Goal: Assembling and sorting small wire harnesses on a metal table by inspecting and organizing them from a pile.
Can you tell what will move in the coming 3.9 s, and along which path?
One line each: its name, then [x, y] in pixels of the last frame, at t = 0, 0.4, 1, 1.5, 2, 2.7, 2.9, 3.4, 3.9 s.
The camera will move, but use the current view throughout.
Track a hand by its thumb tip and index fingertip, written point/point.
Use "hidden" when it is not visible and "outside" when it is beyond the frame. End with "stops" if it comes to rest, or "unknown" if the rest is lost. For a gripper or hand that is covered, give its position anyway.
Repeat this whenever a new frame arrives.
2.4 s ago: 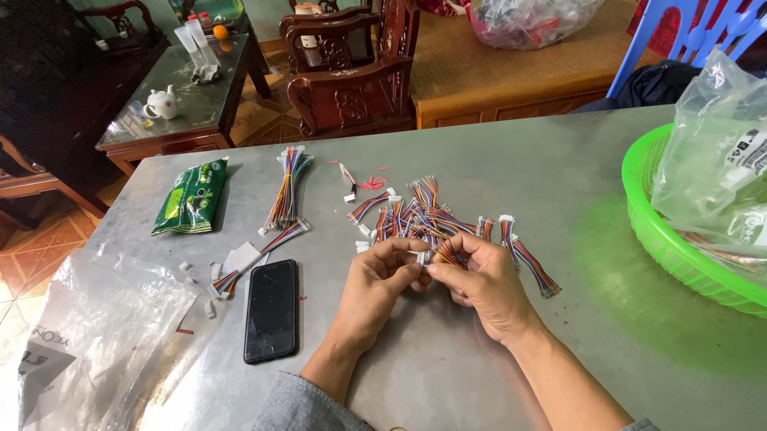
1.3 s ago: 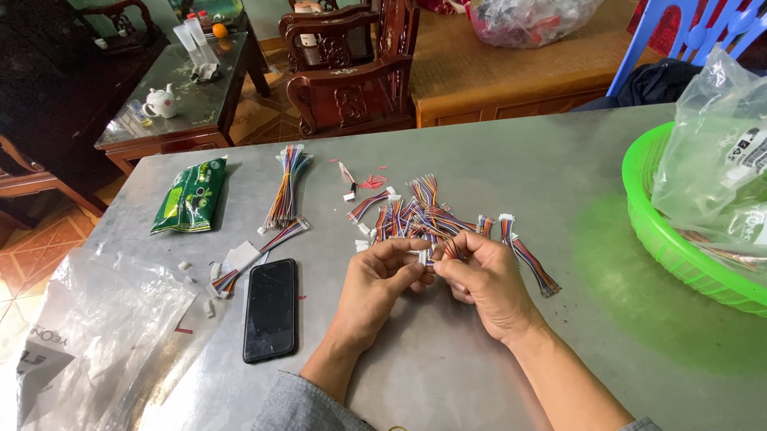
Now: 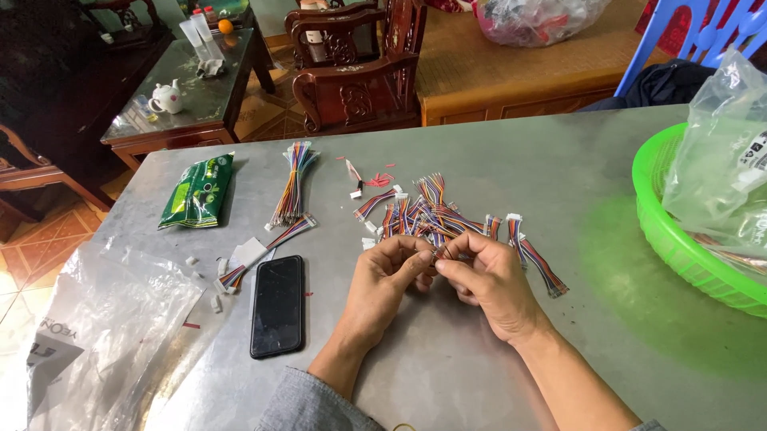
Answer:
left hand: [429, 254]/[434, 250] [432, 265]/[437, 247] [432, 269]/[436, 244] [429, 269]/[436, 246] [431, 254]/[435, 252] [429, 250]/[433, 253] [429, 253]/[434, 254] [426, 265]/[434, 247] [426, 262]/[433, 249]

